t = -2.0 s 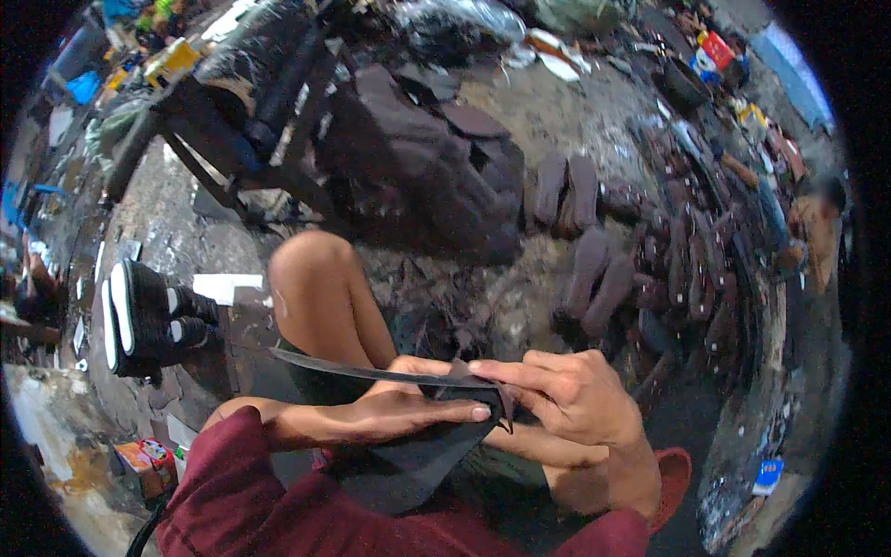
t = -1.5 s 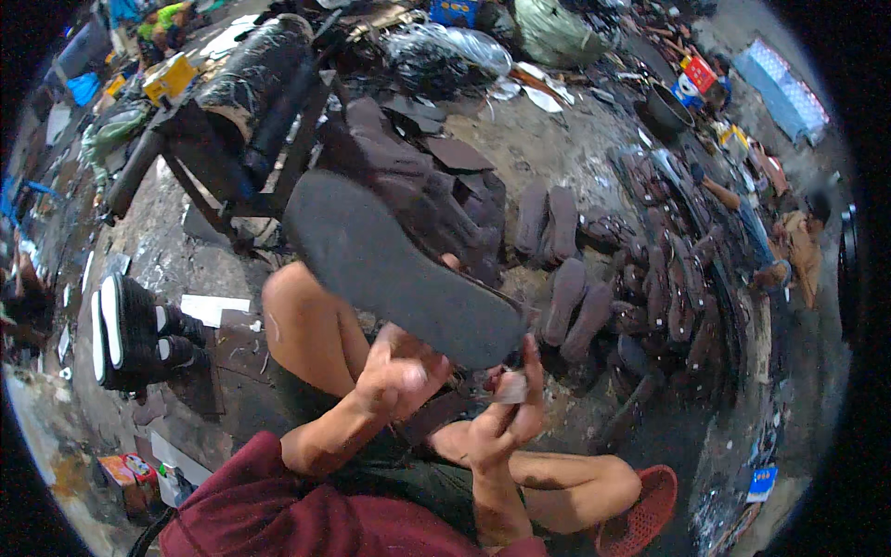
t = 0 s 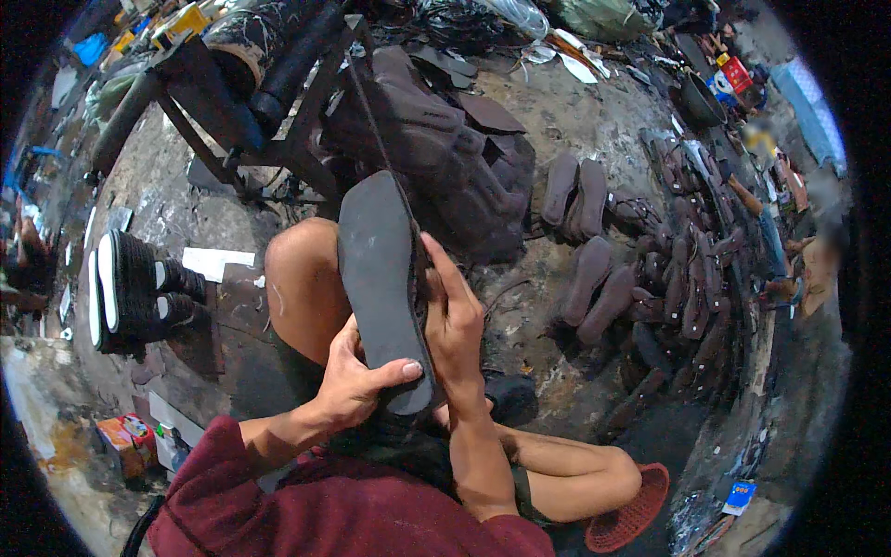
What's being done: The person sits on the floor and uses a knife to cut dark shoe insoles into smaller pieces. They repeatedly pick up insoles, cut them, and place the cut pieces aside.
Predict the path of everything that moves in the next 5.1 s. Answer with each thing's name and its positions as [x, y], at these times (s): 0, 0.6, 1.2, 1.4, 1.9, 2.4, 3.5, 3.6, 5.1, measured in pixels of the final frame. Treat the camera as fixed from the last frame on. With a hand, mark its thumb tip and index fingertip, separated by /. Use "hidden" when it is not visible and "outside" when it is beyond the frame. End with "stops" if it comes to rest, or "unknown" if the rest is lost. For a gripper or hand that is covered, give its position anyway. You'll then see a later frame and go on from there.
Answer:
long curved knife: [401, 188] [608, 326] [623, 301] [550, 221] [535, 217] [617, 311] [439, 377] [437, 380] [542, 180]
dark insole: [384, 290] [542, 250] [587, 280] stops
dark insole: hidden hidden hidden hidden [460, 188] [452, 258] [387, 296] [385, 300] [424, 304]
dark insole: hidden hidden hidden hidden [496, 183] [502, 262] [466, 286] [464, 289] hidden
left hand: [418, 367]/[396, 310] [503, 336]/[507, 289] [465, 264]/[468, 234] [485, 274]/[486, 250] [478, 257]/[477, 235] [466, 274]/[459, 260] [395, 311]/[395, 300] [394, 315]/[393, 303] [405, 373]/[406, 323]
right hand: [431, 282]/[435, 237] [540, 336]/[552, 330] [578, 310]/[584, 312] [514, 240]/[520, 244] [482, 220]/[493, 232] [517, 346]/[537, 354] [462, 444]/[466, 417] [460, 438]/[463, 411] [477, 258]/[508, 210]

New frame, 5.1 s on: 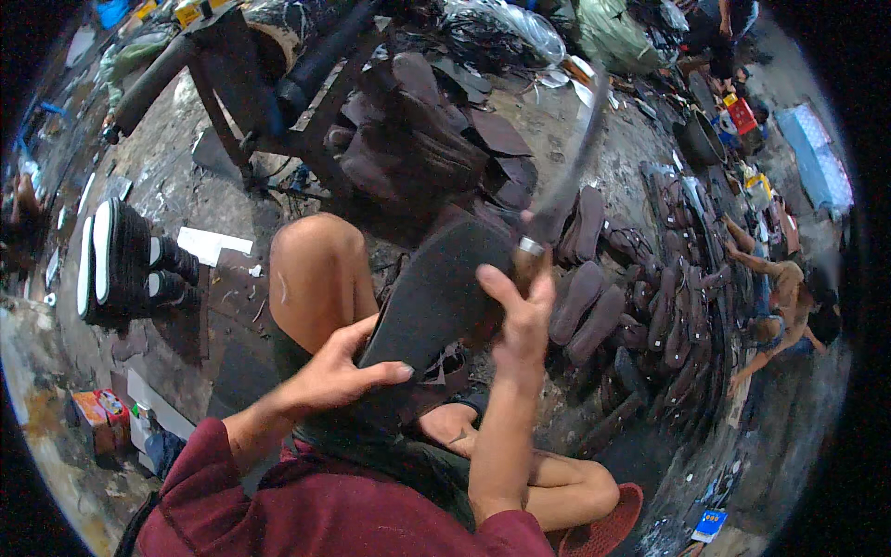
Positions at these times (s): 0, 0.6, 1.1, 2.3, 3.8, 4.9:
long curved knife: [554, 202] [531, 396] [477, 376] [425, 381] [421, 384] [480, 372]
dark insole: [429, 309] [463, 260] [452, 267] [367, 313] [400, 430] [449, 270]
left hand: [405, 376]/[407, 326] [469, 274]/[470, 265] [450, 272]/[464, 272] [364, 353]/[376, 338] [417, 398]/[422, 381] [450, 302]/[451, 281]
right hand: [486, 270]/[517, 227] [527, 435]/[556, 419] [468, 443]/[479, 422] [472, 439]/[468, 414] [491, 439]/[489, 414] [474, 434]/[497, 407]

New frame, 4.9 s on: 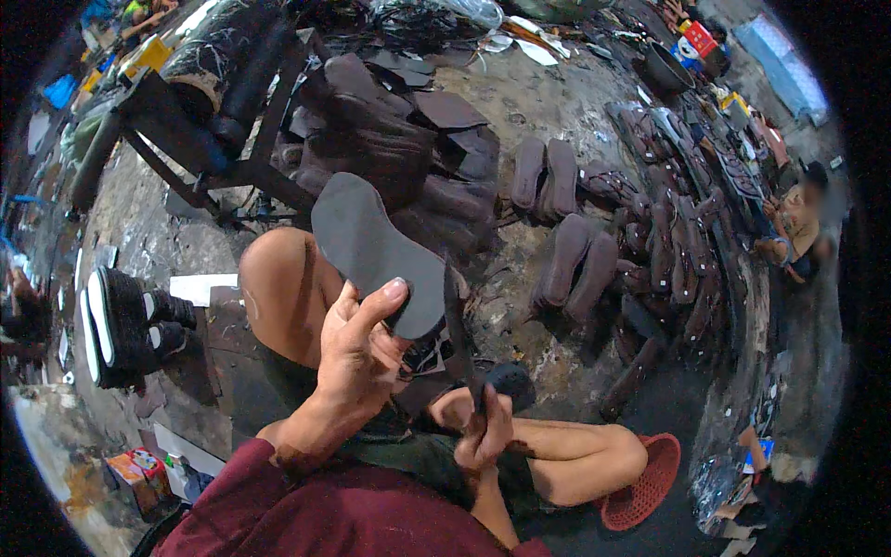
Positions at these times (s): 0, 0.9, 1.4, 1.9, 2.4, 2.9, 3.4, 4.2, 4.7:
long curved knife: [464, 351] [460, 292] [565, 319] [624, 310] [631, 302] [473, 244] [486, 280] [422, 388] [354, 220]
dark insole: [379, 255] [308, 254] [491, 274] [604, 268] [589, 270] stops
dark insole: [439, 240] [439, 240] [439, 240] [439, 240] [439, 240] [427, 241] [326, 215] [300, 326] [311, 328]
left hand: [393, 287]/[397, 266] [356, 336]/[330, 275] [436, 471]/[474, 466] [580, 535]/[618, 504] [437, 298]/[458, 272] [367, 221]/[349, 198] [340, 224]/[340, 214] [337, 314]/[345, 299] [349, 315]/[353, 295]
right hand: [472, 414]/[488, 383] [447, 354]/[454, 322] [491, 349]/[502, 332] [596, 303]/[604, 304] [591, 312]/[599, 311] [448, 281]/[465, 283] [443, 339]/[453, 328] [484, 446]/[475, 425] [389, 308]/[393, 271]

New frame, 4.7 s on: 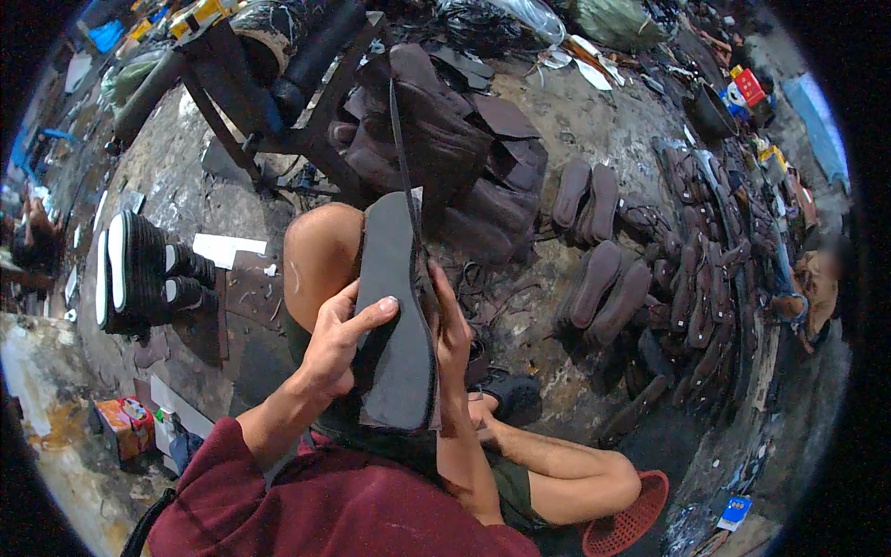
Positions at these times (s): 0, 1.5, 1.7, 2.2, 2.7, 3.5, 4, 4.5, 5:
long curved knife: [412, 209] [388, 361] [508, 388] [535, 385] [474, 396] [460, 400] [426, 212] [443, 398] [420, 384]
dark insole: [395, 313] [414, 421] [435, 436] [504, 267] [472, 298] [414, 293] [408, 313] [372, 380] [441, 460]
left hand: [396, 304]/[398, 283] [443, 415]/[449, 393] [435, 390]/[454, 386] [504, 265]/[498, 250] [446, 317]/[447, 308] [425, 347]/[420, 322] [425, 381]/[416, 331] [379, 312]/[393, 322] [444, 423]/[451, 399]
right hand: [431, 303]/[442, 267] [499, 416]/[483, 371] [526, 392]/[508, 354] [517, 393]/[544, 360] [504, 452]/[504, 427] [493, 445]/[489, 424] [466, 299]/[459, 263] [470, 437]/[470, 412] [520, 433]/[512, 397]

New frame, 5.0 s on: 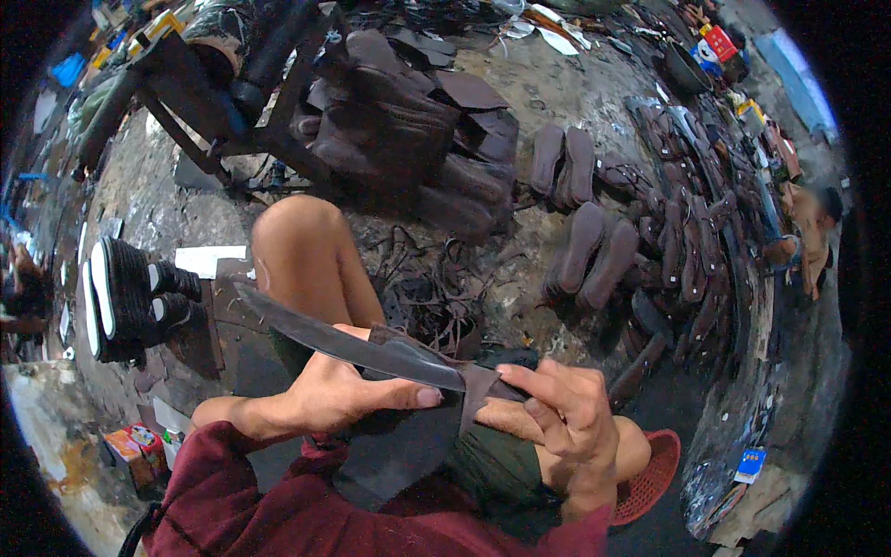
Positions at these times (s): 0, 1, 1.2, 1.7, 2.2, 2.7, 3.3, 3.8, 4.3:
long curved knife: [404, 365] [494, 322] [487, 356] [402, 286] [538, 290] [596, 295] [579, 285] [555, 238] [576, 279]
dark insole: [401, 434] [416, 235] [400, 247] [363, 281] [366, 301] [550, 232] [581, 238] stops
dark insole with white smudge: hidden hidden hidden hidden hidden hidden [453, 201] [479, 227] [366, 192]
dark insole: hidden hidden hidden hidden hidden hidden [459, 173] [494, 196] [451, 172]
left hand: [431, 401]/[436, 376] [417, 241]/[435, 240] [410, 261]/[422, 259] [395, 328]/[389, 303] [373, 298]/[376, 267] [394, 265]/[410, 230] [408, 282]/[418, 253] [411, 274]/[429, 228] [381, 203]/[381, 193]
right hand: [514, 404]/[499, 367] [514, 386]/[520, 354] [511, 416]/[516, 388] [462, 351]/[451, 318] [516, 358]/[519, 312] [545, 302]/[556, 300] [525, 276]/[535, 278] [497, 248]/[513, 252] [532, 368]/[547, 336]

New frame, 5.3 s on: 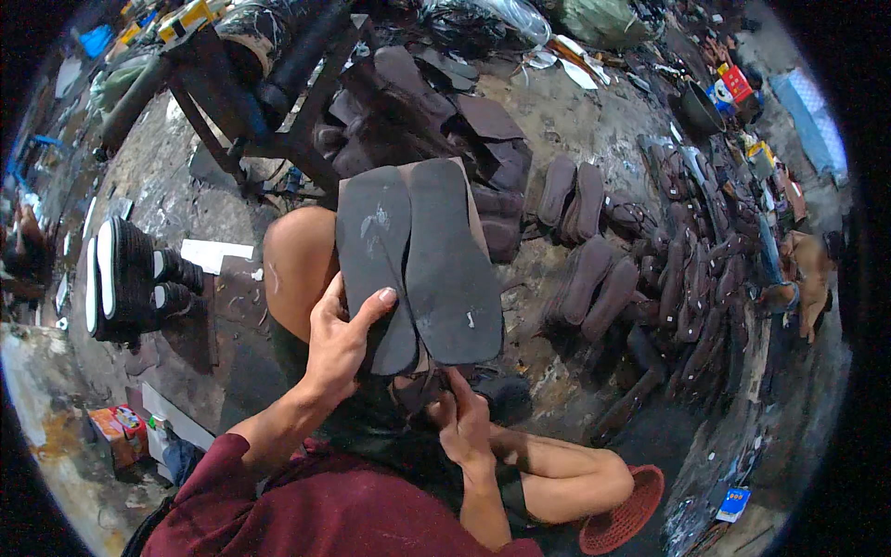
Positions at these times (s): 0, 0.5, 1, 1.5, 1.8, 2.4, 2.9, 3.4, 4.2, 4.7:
long curved knife: [420, 341] [400, 221] [396, 157] [526, 158] [576, 262] [506, 355] [516, 318] [496, 365] [414, 320] [438, 381]
dark insole with white smudge: [376, 272] [375, 250] [382, 260] [385, 288] [352, 225] [455, 209] [447, 223] [444, 250] [390, 318] [375, 321]
dark insole: [452, 265] [453, 238] [464, 259] hidden hidden hidden hidden hidden [410, 261] [410, 261]
left hand: [392, 290]/[380, 269] [392, 273]/[382, 254] [389, 290]/[379, 265] [342, 317]/[361, 266] [424, 249]/[407, 217] [469, 219]/[470, 215] [463, 236]/[472, 234] [449, 261]/[456, 254] [397, 367]/[404, 329] [384, 380]/[391, 348]
right hand: [444, 399]/[445, 377] [395, 314]/[409, 289] [424, 271]/[436, 248] [469, 209]/[496, 176] [513, 317]/[544, 292] [501, 424]/[515, 400] [503, 392]/[522, 358] [494, 425]/[511, 397] [469, 400]/[462, 349] [481, 433]/[474, 408]

